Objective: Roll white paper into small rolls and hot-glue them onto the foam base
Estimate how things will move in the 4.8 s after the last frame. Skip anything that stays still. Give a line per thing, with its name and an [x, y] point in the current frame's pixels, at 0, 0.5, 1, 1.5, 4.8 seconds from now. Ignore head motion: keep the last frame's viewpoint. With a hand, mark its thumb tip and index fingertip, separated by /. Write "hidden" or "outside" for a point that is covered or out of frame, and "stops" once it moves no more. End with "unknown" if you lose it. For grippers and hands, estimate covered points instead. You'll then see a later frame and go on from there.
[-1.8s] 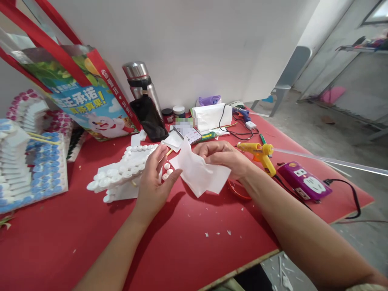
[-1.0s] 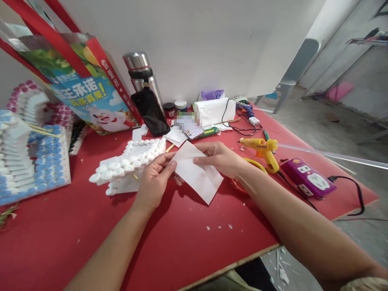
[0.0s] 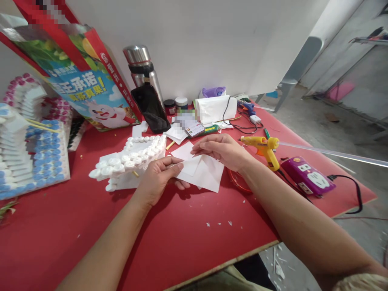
white paper sheet for rolling: [199, 170] [201, 173] [197, 170] [195, 172] [211, 176]
left hand: [187, 166]/[186, 165] [188, 166]/[189, 164] [182, 162]/[184, 158] [176, 161]/[187, 160] [192, 174]/[194, 171]
right hand: [200, 146]/[196, 149] [194, 144]/[201, 154] [193, 163]/[188, 158] [201, 163]/[191, 161] unknown

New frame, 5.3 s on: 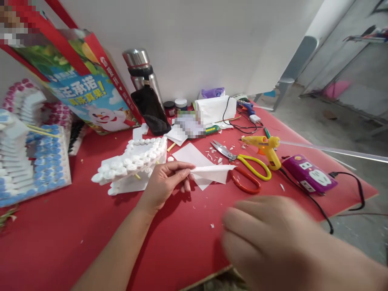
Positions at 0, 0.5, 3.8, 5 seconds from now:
white paper sheet for rolling: [211, 173] [214, 159] [203, 175] [186, 167]
crumpled white tissue: hidden hidden [231, 160] [169, 136]
left hand: [193, 171]/[195, 168] [192, 173]/[195, 178] [196, 176]/[199, 176] [189, 166]/[189, 165]
right hand: [163, 247]/[149, 247] [178, 190]/[170, 205] [235, 146]/[231, 154] [190, 170]/[196, 171]

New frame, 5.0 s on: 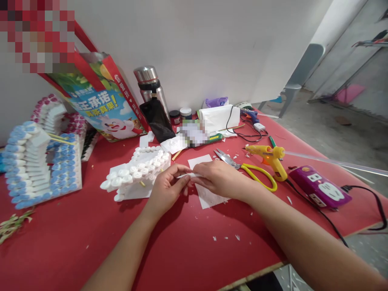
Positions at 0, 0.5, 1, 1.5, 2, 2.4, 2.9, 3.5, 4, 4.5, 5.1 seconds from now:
white paper sheet for rolling: [190, 175] [196, 176] [195, 176] [196, 176] [205, 191] [207, 193] [201, 188] [211, 196] [210, 197] [208, 192] [206, 188]
left hand: [192, 175]/[192, 174] [193, 177]/[194, 184] [184, 181]/[194, 176] [191, 175]/[196, 176] [196, 183]/[191, 195] [190, 175]/[193, 190] [191, 175]/[190, 187] [188, 177]/[186, 187] [189, 180]/[193, 183] [191, 174]/[196, 178] [188, 171]/[191, 170]
right hand: [194, 179]/[199, 180] [194, 177]/[203, 181] [193, 175]/[199, 182] [198, 174]/[203, 180] [198, 180]/[207, 184] [195, 177]/[201, 182] [193, 175]/[196, 177] [192, 175]/[195, 180] [194, 174]/[197, 175] [190, 174]/[196, 176] [194, 167]/[189, 176]

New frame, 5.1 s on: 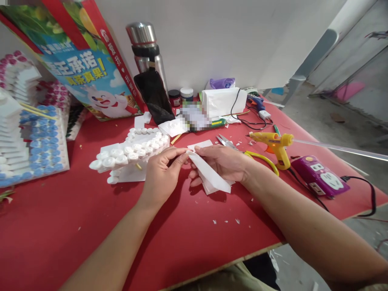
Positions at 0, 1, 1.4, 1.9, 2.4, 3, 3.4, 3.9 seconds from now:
white paper sheet for rolling: [208, 172] [210, 174] [208, 176] [209, 171] [204, 166] [196, 160] [214, 172] [212, 172]
right hand: [195, 150]/[190, 159] [192, 158]/[196, 159] [191, 158]/[196, 160] [192, 155]/[196, 157] [193, 157]/[196, 158] [195, 153]/[202, 161] [198, 152]/[196, 161] [192, 163]/[197, 163]

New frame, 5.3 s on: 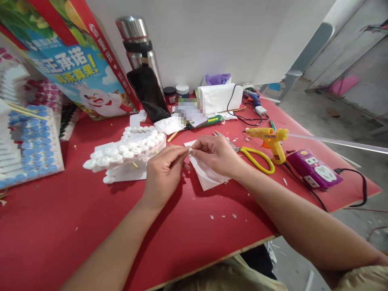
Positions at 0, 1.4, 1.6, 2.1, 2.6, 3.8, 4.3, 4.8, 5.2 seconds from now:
white paper sheet for rolling: [204, 167] [204, 165] [203, 164] [199, 162] [205, 162] [191, 154] [193, 153] [196, 159] [206, 162]
left hand: [188, 155]/[194, 151] [194, 158]/[195, 161] [193, 157]/[194, 157] [191, 155]/[189, 157] [184, 154]/[188, 152] [190, 154]/[190, 155] [189, 157]/[195, 154] [192, 152]/[194, 151] [190, 153]/[191, 151]
right hand: [192, 153]/[193, 157] [193, 157]/[196, 158] [190, 157]/[195, 156] [193, 162]/[194, 155] [199, 136]/[192, 146] [189, 152]/[195, 163] [193, 152]/[197, 163] [188, 151]/[194, 160] [194, 142]/[190, 153]

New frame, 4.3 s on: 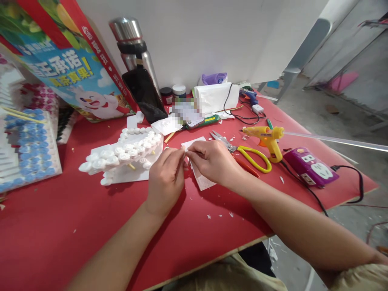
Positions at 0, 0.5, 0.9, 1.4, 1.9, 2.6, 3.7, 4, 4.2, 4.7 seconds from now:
white paper sheet for rolling: [189, 154] [192, 159] [202, 163] [195, 166] [187, 153] [191, 152] [185, 154] [202, 160] [201, 160] [190, 152]
left hand: [185, 158]/[190, 154] [187, 153]/[190, 151] [185, 154]/[187, 151] [184, 154]/[185, 154] [183, 151]/[182, 154] stops
right hand: [189, 153]/[193, 164] [184, 152]/[190, 161] [190, 142]/[186, 153] [181, 155]/[191, 161] [187, 152]/[192, 157] [188, 155]/[189, 159] [186, 151]/[189, 158] [190, 141]/[185, 156] [189, 154]/[185, 159] [186, 155]/[193, 158]

